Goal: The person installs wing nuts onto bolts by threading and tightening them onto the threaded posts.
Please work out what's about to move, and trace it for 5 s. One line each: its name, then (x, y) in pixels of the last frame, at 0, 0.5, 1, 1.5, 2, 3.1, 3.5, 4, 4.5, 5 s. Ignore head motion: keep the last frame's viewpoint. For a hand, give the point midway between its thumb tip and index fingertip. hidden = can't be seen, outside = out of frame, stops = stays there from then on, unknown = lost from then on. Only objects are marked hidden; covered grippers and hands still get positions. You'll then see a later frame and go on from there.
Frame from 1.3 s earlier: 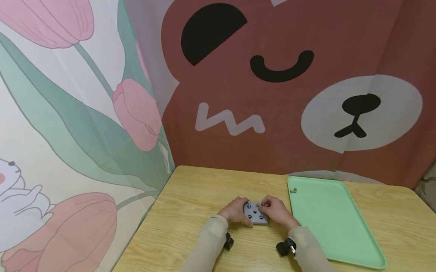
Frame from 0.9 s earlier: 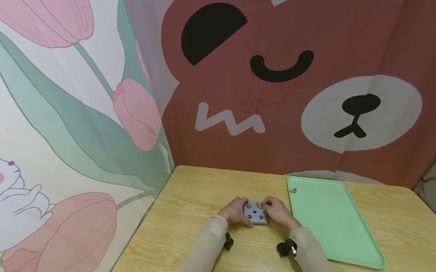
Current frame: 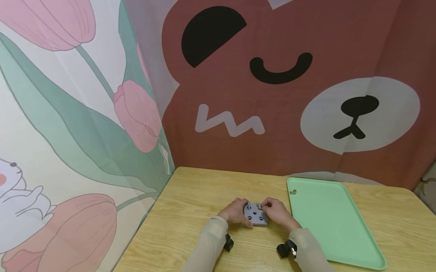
right hand: (265, 208) (263, 208) (265, 209) (263, 204) (262, 208) (262, 208) (262, 208) (262, 208) (274, 205) (295, 205)

